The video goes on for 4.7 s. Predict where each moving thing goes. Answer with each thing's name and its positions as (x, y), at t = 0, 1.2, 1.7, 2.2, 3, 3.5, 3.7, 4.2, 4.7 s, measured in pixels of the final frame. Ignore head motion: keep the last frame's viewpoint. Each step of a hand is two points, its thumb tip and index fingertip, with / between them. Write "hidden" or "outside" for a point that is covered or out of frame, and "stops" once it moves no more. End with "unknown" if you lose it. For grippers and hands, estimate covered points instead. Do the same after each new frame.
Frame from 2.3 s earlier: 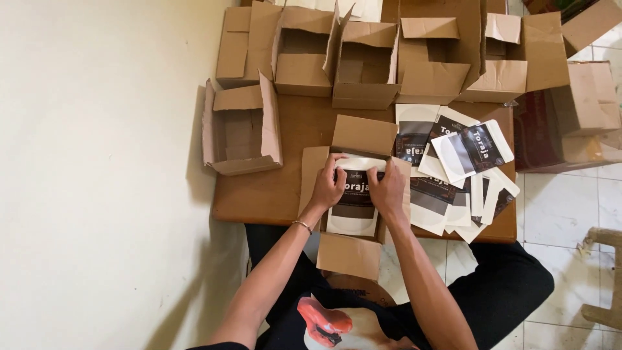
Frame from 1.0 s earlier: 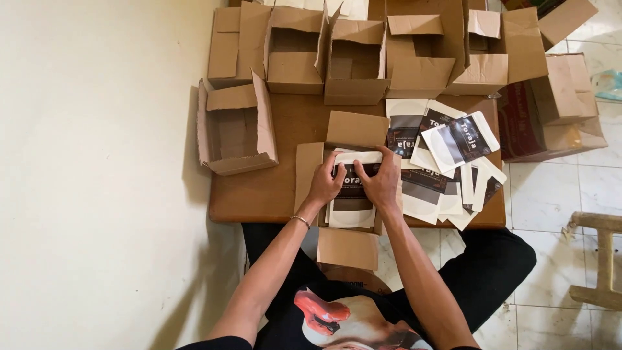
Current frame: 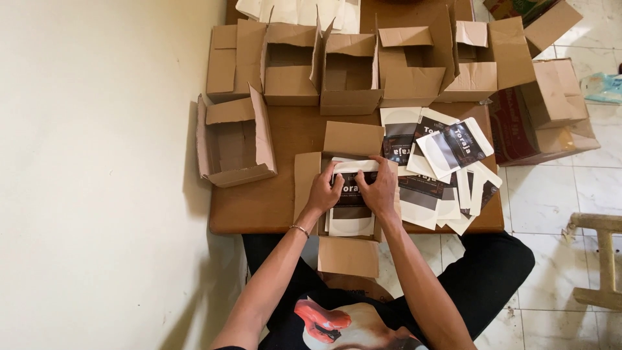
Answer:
right hand: (360, 172)/(370, 157) (361, 168)/(370, 157) (360, 169)/(370, 157) (350, 171)/(371, 156) (352, 170)/(366, 158) (344, 171)/(367, 156) (342, 171)/(366, 156) (366, 168)/(366, 163) (377, 175)/(368, 164)

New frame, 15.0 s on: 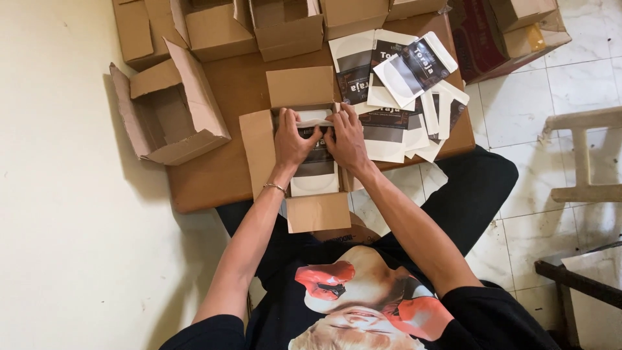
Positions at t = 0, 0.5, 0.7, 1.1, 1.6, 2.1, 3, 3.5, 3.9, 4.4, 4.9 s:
left hand: (318, 129)/(299, 123) (319, 130)/(299, 122) (326, 130)/(298, 119) (326, 130)/(302, 122) (328, 127)/(301, 124) (332, 130)/(301, 125) (283, 136)/(281, 120) (283, 136)/(281, 129) (281, 134)/(281, 128) (291, 133)/(282, 126) (283, 135)/(281, 128)
right hand: (331, 129)/(327, 121) (336, 134)/(327, 117) (335, 137)/(326, 118) (332, 142)/(324, 115) (332, 141)/(325, 115) (332, 140)/(325, 115) (330, 133)/(319, 120) (325, 131)/(317, 116) (328, 128)/(317, 115) (317, 129)/(317, 117) (326, 130)/(317, 117)

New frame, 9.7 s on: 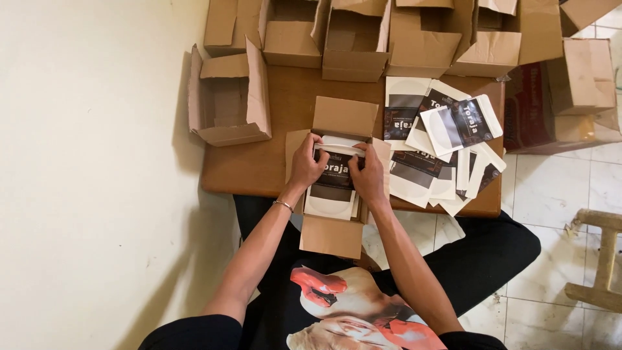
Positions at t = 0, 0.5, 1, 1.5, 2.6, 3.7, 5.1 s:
left hand: (323, 152)/(321, 144) (325, 150)/(322, 145) (331, 152)/(322, 147) (337, 154)/(322, 147) (338, 152)/(333, 134) (338, 162)/(331, 149) (333, 167)/(331, 149)
right hand: (356, 156)/(355, 147) (359, 155)/(356, 148) (353, 154)/(356, 149) (348, 154)/(357, 148) (356, 181)/(376, 146) (358, 193)/(369, 171) (389, 201)/(405, 179)

